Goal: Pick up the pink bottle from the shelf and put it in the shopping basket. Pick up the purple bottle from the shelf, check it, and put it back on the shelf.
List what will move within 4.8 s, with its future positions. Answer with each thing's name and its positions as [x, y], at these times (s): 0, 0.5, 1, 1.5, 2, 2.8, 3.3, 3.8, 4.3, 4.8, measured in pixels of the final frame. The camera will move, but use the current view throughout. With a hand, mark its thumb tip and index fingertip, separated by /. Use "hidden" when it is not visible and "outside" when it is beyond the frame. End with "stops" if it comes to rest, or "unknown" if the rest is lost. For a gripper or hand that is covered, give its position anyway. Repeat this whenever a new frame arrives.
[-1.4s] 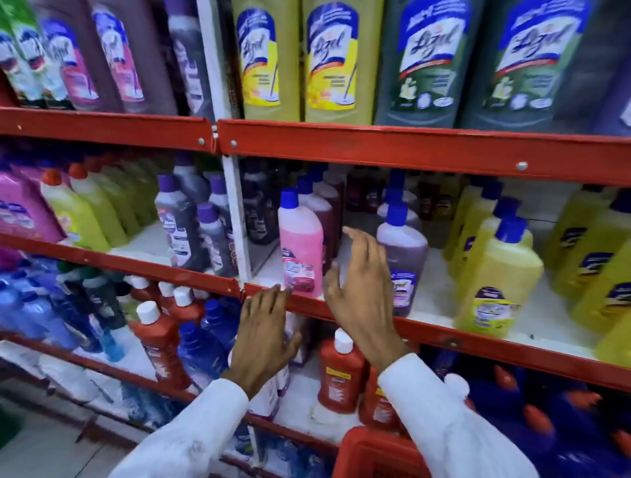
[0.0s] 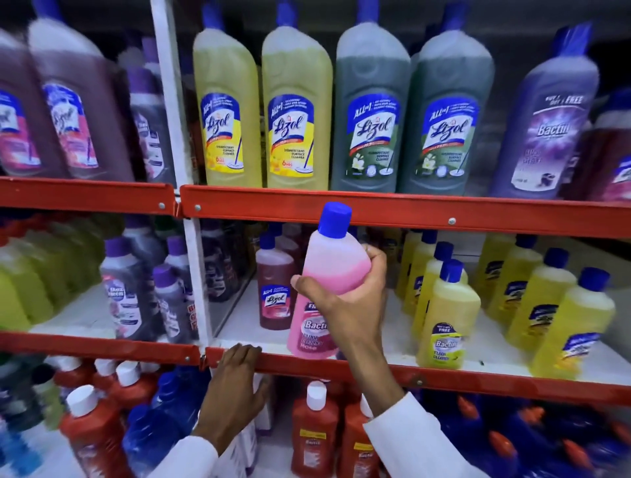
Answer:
pink Bactin bottle: [330, 286] [336, 322] outside outside outside stops
purple Lizol bottle: [363, 310] [363, 310] [363, 310] [363, 310] [363, 310] [361, 306] [417, 323] [432, 311] [387, 300] [356, 305]
left hand: [267, 380]/[261, 352] [297, 401]/[291, 355] outside outside outside [334, 388]/[325, 360] [336, 394]/[328, 366] [332, 394]/[327, 361] stops
right hand: [296, 280]/[351, 247] [304, 324]/[358, 282] outside/[399, 453] outside outside [337, 317]/[378, 298] [443, 326]/[389, 280] [414, 319]/[434, 281] [358, 299]/[409, 280] [329, 304]/[375, 289]

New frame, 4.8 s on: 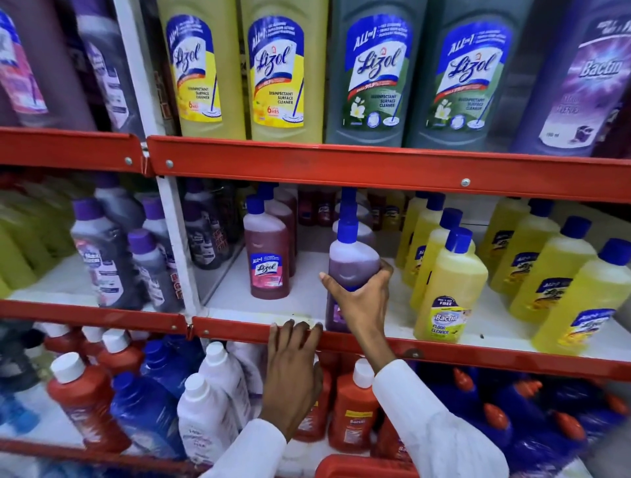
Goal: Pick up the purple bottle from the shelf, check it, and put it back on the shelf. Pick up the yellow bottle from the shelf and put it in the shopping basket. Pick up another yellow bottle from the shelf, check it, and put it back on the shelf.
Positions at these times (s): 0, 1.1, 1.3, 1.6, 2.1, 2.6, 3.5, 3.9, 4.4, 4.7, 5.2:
yellow Bactin bottle: [451, 289] [495, 284] [594, 303] outside [586, 296] [539, 359] outside outside outside hidden hidden
yellow Lizol bottle: [587, 299] [587, 299] [587, 299] [587, 299] [587, 299] [587, 299] [587, 299] [587, 299] [587, 299] [575, 298] outside
left hand: [319, 365]/[320, 328] [405, 368]/[407, 335] [403, 369]/[406, 338] [404, 369]/[407, 339] [409, 369]/[413, 336] [526, 425]/[502, 376] outside outside [523, 386]/[519, 345] [501, 383]/[498, 342] [493, 388]/[498, 342]
right hand: [322, 275]/[372, 259] [455, 288]/[501, 265] [563, 312]/[535, 254] outside/[608, 267] [502, 281]/[588, 265] [499, 354]/[535, 321] outside outside [595, 348]/outside [555, 308]/[602, 293] outside

